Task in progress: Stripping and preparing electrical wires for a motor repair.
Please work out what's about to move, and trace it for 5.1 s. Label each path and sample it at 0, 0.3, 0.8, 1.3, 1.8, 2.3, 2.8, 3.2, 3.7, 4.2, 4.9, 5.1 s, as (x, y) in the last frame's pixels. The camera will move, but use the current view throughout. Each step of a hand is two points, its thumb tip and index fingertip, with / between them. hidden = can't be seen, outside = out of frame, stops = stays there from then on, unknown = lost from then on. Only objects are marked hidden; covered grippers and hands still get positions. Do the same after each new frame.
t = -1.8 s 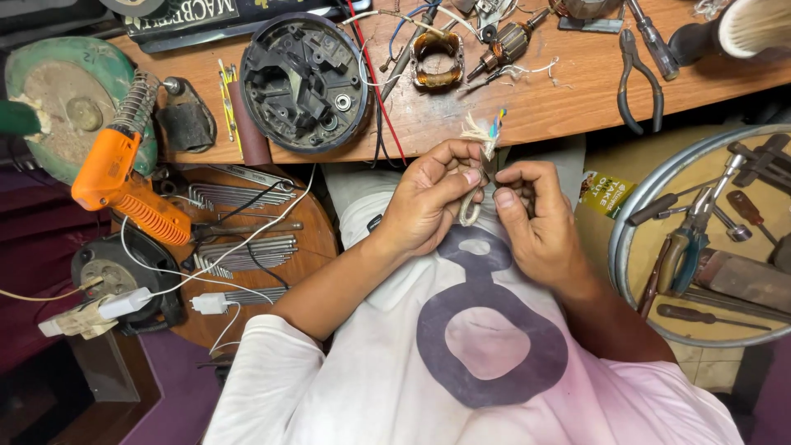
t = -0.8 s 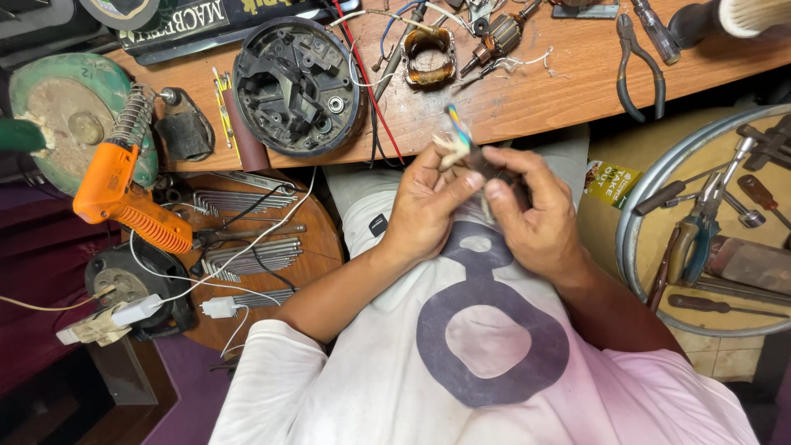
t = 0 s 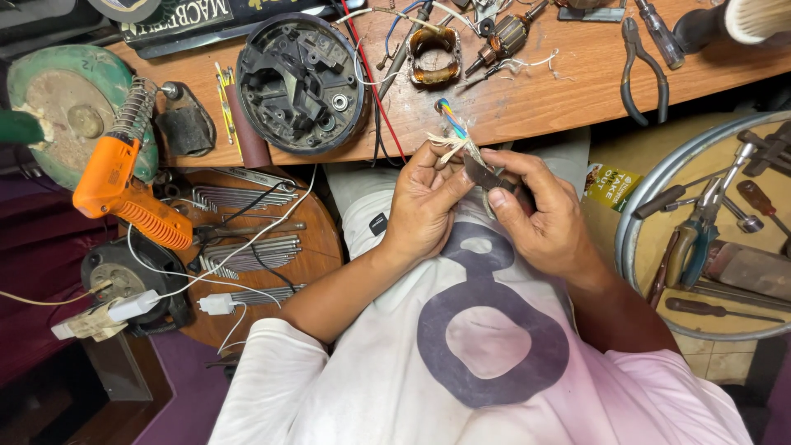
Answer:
frayed white braided power cord: (466, 146) (465, 147) (479, 163) (474, 151) (479, 160) (469, 148) (465, 141) (475, 158) (464, 146) (461, 144) (470, 151) (467, 149)
left hand: (471, 169)/(462, 154) (478, 173)/(467, 151) (476, 168)/(472, 149) (472, 168)/(468, 149) (477, 174)/(472, 156) (472, 173)/(464, 155) (473, 174)/(468, 161) (473, 172)/(469, 152) (469, 172)/(460, 153) (473, 179)/(469, 169) (467, 172)/(462, 157) (466, 172)/(463, 160)
right hand: (493, 188)/(484, 151) (491, 188)/(485, 156) (510, 171)/(492, 157) (491, 181)/(482, 144) (497, 166)/(486, 142) (487, 184)/(479, 151) (491, 176)/(486, 155) (505, 173)/(488, 155) (490, 192)/(485, 152) (489, 181)/(484, 155) stops

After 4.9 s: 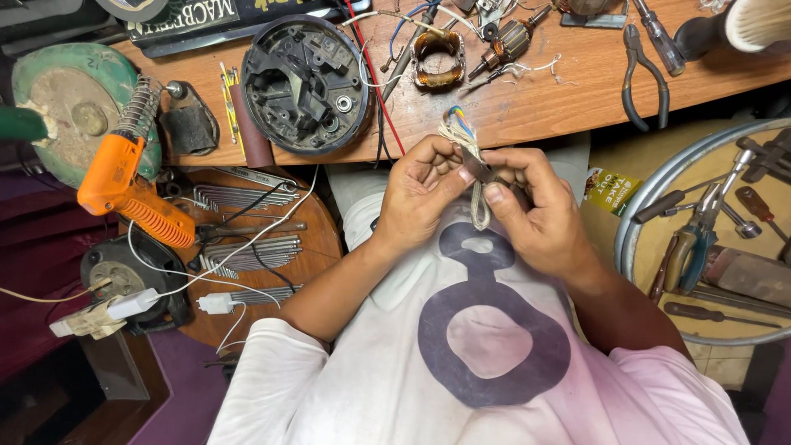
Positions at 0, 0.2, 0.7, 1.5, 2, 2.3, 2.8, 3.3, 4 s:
frayed white braided power cord: (471, 151) (468, 149) (472, 153) (468, 149) (482, 164) (471, 158) (463, 143) (462, 149) (481, 145)
red-handled utility knife: (504, 188) (500, 188) (502, 180) (498, 189) (519, 205) (502, 185) (501, 178) (497, 170) (533, 153)
right hand: (492, 184)/(486, 155) (489, 185)/(482, 154) (499, 180)/(489, 159) (488, 187)/(481, 157) (515, 169)/(501, 161) (506, 172)/(489, 151) (497, 181)/(482, 155) (497, 172)/(487, 149) (487, 155)/(491, 146)

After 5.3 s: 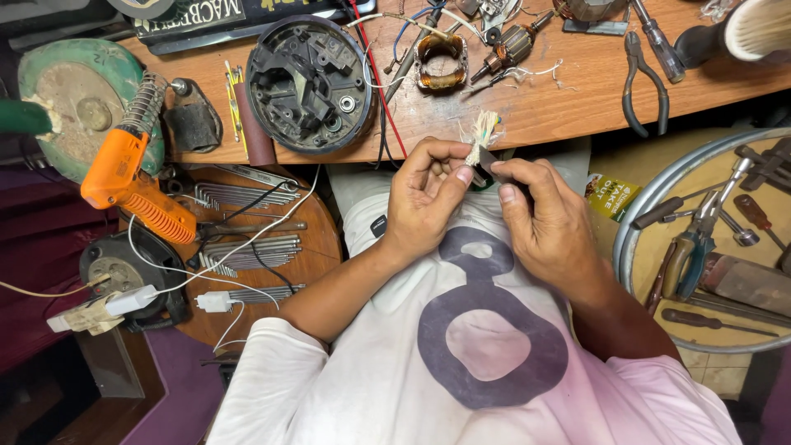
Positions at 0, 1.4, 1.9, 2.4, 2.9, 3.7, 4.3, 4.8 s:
frayed white braided power cord: (478, 145) (492, 162) (487, 162) (474, 163) (474, 164) (493, 169) (492, 176) (489, 167)
red-handled utility knife: (507, 178) (544, 166) (518, 178) (523, 175) (527, 174) (546, 155) stops
left hand: (466, 170)/(467, 148) (484, 184)/(482, 162) (487, 184)/(486, 160) (466, 158)/(466, 156) (458, 167)/(427, 131) (490, 175)/(491, 157) (487, 180)/(486, 161) (484, 168)/(486, 157)
right hand: (507, 184)/(495, 165) (508, 150)/(510, 152) (516, 142)/(501, 142) (521, 136)/(512, 148) (513, 134)/(506, 150) (507, 139)/(510, 146) (509, 144)/(504, 155) (501, 151)/(502, 159)

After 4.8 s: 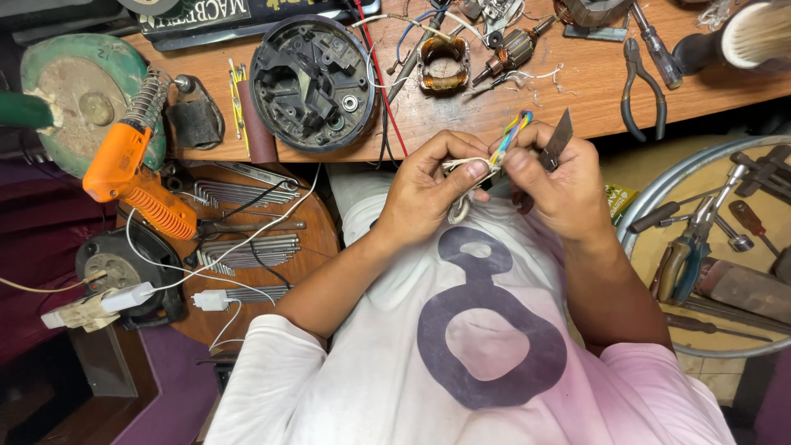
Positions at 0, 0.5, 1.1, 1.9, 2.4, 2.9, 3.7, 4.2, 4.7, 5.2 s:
frayed white braided power cord: (489, 167) (477, 162) (493, 186) (499, 187) (489, 197) (507, 168) (482, 148) (483, 147) (483, 147) (483, 154)
red-handled utility knife: (548, 158) (532, 176) (572, 161) (566, 149) (555, 155) (553, 137) (512, 178) (506, 187) (512, 189) (505, 183)
left hand: (485, 168)/(487, 157) (469, 152)/(472, 147) (464, 167)/(466, 151) (492, 199)/(502, 180) (479, 191)/(482, 170) (488, 192)/(500, 183) (481, 172)/(486, 139) (482, 178)/(481, 140) (483, 182)/(478, 149) (492, 192)/(487, 167)
right hand: (502, 151)/(502, 158) (497, 166)/(495, 173) (525, 161)/(517, 168) (528, 157)/(514, 161) (515, 173)/(504, 177) (522, 129)/(511, 128) (525, 167)/(522, 162) (507, 186)/(499, 168) (503, 184)/(504, 153) (506, 173)/(498, 147)

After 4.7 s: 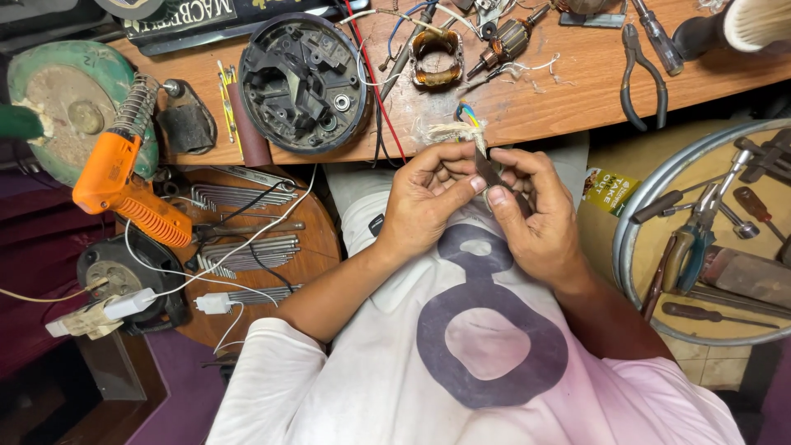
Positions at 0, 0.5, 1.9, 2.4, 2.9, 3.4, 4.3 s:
left hand: (477, 181)/(472, 148) (486, 192)/(481, 167) (476, 182)/(465, 143) (477, 186)/(467, 145) (479, 190)/(472, 153) stops

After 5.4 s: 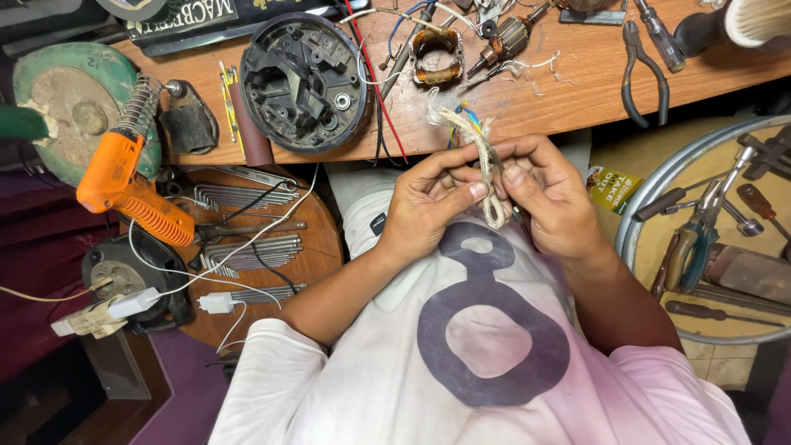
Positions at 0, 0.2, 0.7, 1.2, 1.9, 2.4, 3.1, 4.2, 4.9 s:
frayed white braided power cord: (483, 157) (483, 152) (478, 149) (481, 151) (484, 155) (477, 143) (471, 139) (470, 145) (448, 133)
red-handled utility knife: (510, 188) (503, 185) (502, 174) (500, 179) (522, 196) (504, 192) (493, 185) (544, 177) (516, 198)
left hand: (484, 191)/(476, 150) (485, 192)/(478, 152) (489, 194)/(487, 164) (480, 188)/(474, 153) (474, 187)/(479, 149) (477, 186)/(469, 137) (476, 187)/(464, 136) (483, 152)/(487, 141) (455, 157)/(460, 111)
right hand: (514, 168)/(500, 149) (505, 183)/(500, 150) (496, 173)/(494, 150) (499, 179)/(497, 142) (524, 164)/(498, 144) (496, 192)/(488, 152) (484, 182)/(477, 156) (517, 168)/(513, 186) (516, 192)/(513, 170)

